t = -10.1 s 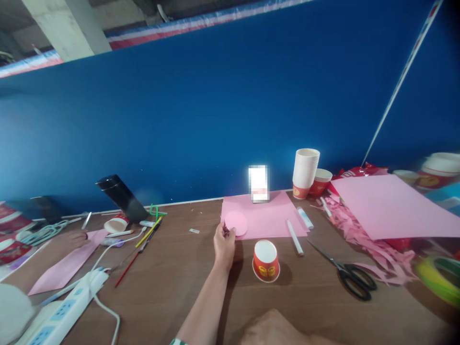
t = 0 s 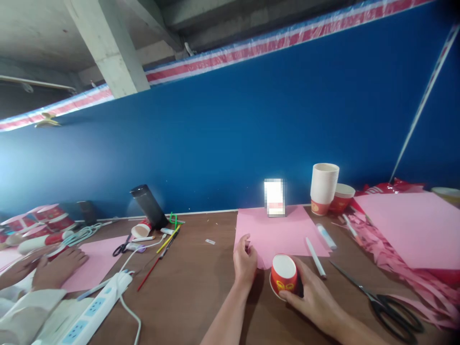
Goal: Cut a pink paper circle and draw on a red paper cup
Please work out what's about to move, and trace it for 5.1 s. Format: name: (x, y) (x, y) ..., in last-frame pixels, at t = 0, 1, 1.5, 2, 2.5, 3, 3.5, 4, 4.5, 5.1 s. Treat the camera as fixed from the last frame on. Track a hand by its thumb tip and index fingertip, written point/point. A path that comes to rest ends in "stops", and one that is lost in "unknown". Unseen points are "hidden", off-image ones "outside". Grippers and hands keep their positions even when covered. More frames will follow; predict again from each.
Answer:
left hand: (250, 249)/(249, 236) (251, 249)/(250, 235) (252, 249)/(251, 235) (254, 247)/(251, 236) (255, 247)/(255, 239) (254, 247)/(255, 242) stops

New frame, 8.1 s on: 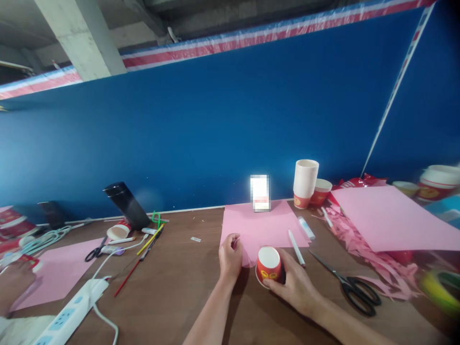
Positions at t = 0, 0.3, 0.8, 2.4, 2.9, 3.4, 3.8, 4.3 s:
red paper cup: (269, 265) (269, 265) (268, 265) (250, 225) stops
pink paper circle: (249, 251) (249, 251) (249, 251) (256, 258) (267, 245) (267, 246) (264, 241) (264, 240)
left hand: (239, 242)/(241, 237) (239, 242)/(240, 235) (234, 242)/(237, 233) (241, 241)/(239, 231) (260, 250)/(259, 255) (263, 251)/(262, 255) (258, 246)/(259, 249) (260, 248)/(264, 250)
right hand: (269, 277)/(268, 252) (269, 277)/(267, 252) (269, 278)/(268, 252) (265, 252)/(262, 247) (275, 245)/(278, 242) (268, 248)/(270, 250) (272, 247)/(272, 253) (270, 247)/(269, 249)

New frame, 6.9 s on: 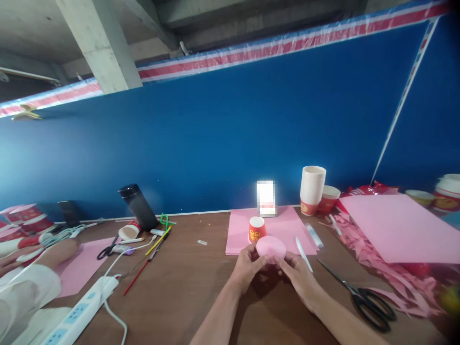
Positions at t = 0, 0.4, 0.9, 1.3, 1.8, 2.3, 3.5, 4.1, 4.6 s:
pink paper circle: (271, 248) (270, 250) (269, 250) (270, 253) (268, 252) (266, 256) (262, 288) (267, 294) (267, 293)
left hand: (268, 257)/(266, 251) (270, 260)/(262, 243) (271, 261)/(260, 239) (271, 262)/(259, 238) (270, 263)/(262, 244) (260, 250)/(259, 243) (242, 242)/(244, 240) stops
right hand: (273, 259)/(271, 262) (272, 259)/(270, 263) (274, 257)/(269, 259) (272, 262)/(267, 257) (271, 262)/(270, 255) (273, 262)/(273, 250) (261, 304)/(252, 301) (273, 270)/(273, 279) (273, 299)/(268, 295)

